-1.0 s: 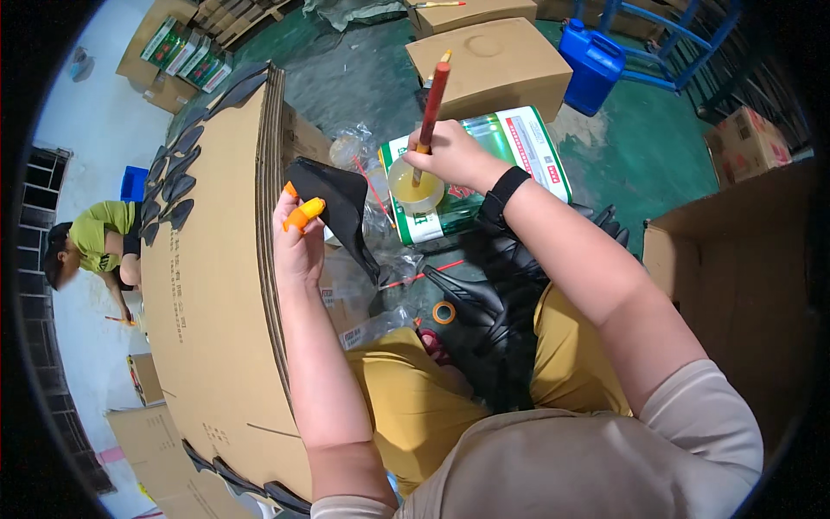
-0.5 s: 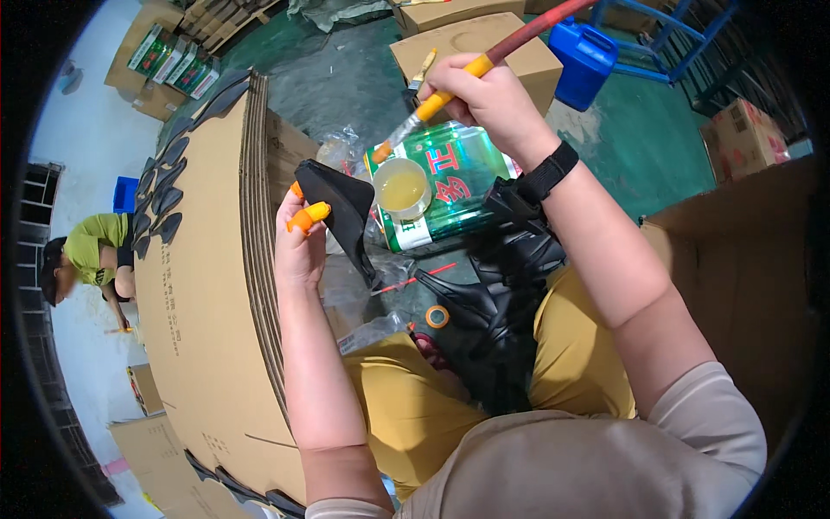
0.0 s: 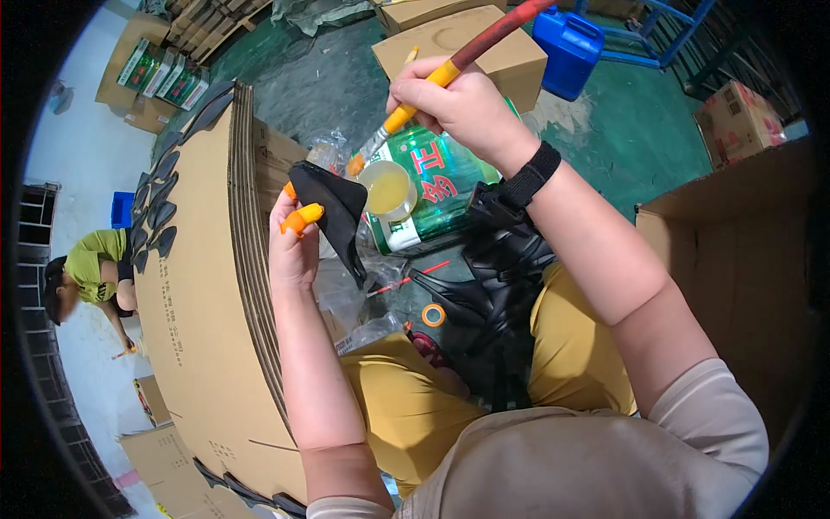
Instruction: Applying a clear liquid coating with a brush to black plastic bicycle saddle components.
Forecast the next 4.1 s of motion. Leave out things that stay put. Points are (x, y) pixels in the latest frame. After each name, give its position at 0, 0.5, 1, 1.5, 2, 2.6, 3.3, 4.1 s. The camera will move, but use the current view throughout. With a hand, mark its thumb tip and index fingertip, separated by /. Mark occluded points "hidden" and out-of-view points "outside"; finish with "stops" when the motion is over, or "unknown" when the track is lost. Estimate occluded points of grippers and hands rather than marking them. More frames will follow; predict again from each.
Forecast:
black plastic saddle component: (335, 208) (336, 215) (319, 207) (306, 188) (307, 191) (264, 214) (245, 212) (253, 217)
red and yellow long-handled brush: (447, 71) (432, 78) (448, 80) (448, 92) (444, 105) (441, 106) (463, 98) (445, 104)
left hand: (308, 208)/(310, 178) (303, 213)/(309, 182) (275, 208)/(286, 179) (262, 197)/(273, 170) (256, 197)/(270, 168) (216, 220)/(221, 193) (206, 241)/(212, 219) (215, 233)/(223, 215)
right hand: (395, 94)/(396, 115) (382, 94)/(383, 117) (394, 95)/(394, 118) (396, 100)/(396, 126) (388, 112)/(389, 136) (402, 121)/(402, 147) (429, 103)/(411, 115) (409, 114)/(398, 128)

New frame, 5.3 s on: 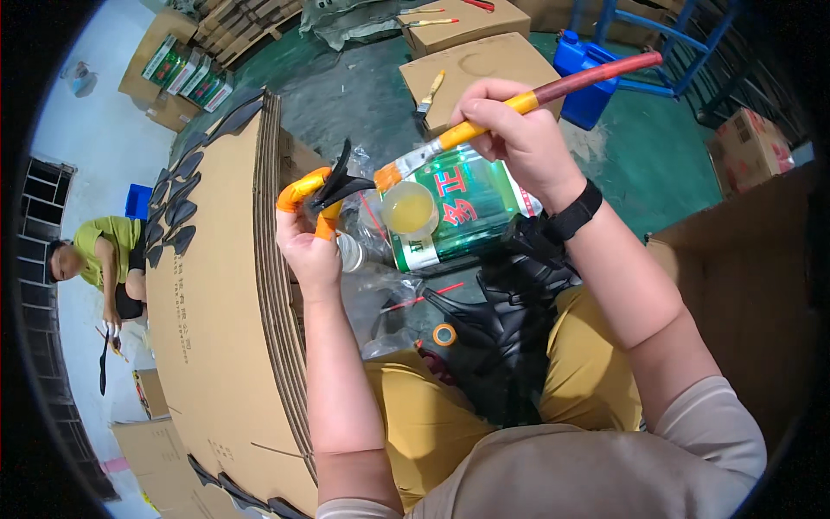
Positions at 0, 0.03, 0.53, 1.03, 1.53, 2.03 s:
black plastic saddle component: (335, 186) (337, 184) (353, 178) (319, 170) (303, 182) (301, 185)
red and yellow long-handled brush: (512, 108) (513, 109) (516, 107) (505, 112) (505, 111) (492, 115)
left hand: (334, 201)/(311, 177) (339, 199)/(315, 175) (356, 190)/(334, 166) (318, 207)/(296, 183) (281, 235)/(270, 215) (277, 237)/(268, 215)
right hand: (471, 104)/(464, 124) (469, 106)/(462, 127) (468, 105)/(465, 127) (464, 108)/(457, 126) (467, 107)/(459, 124) (455, 108)/(448, 128)

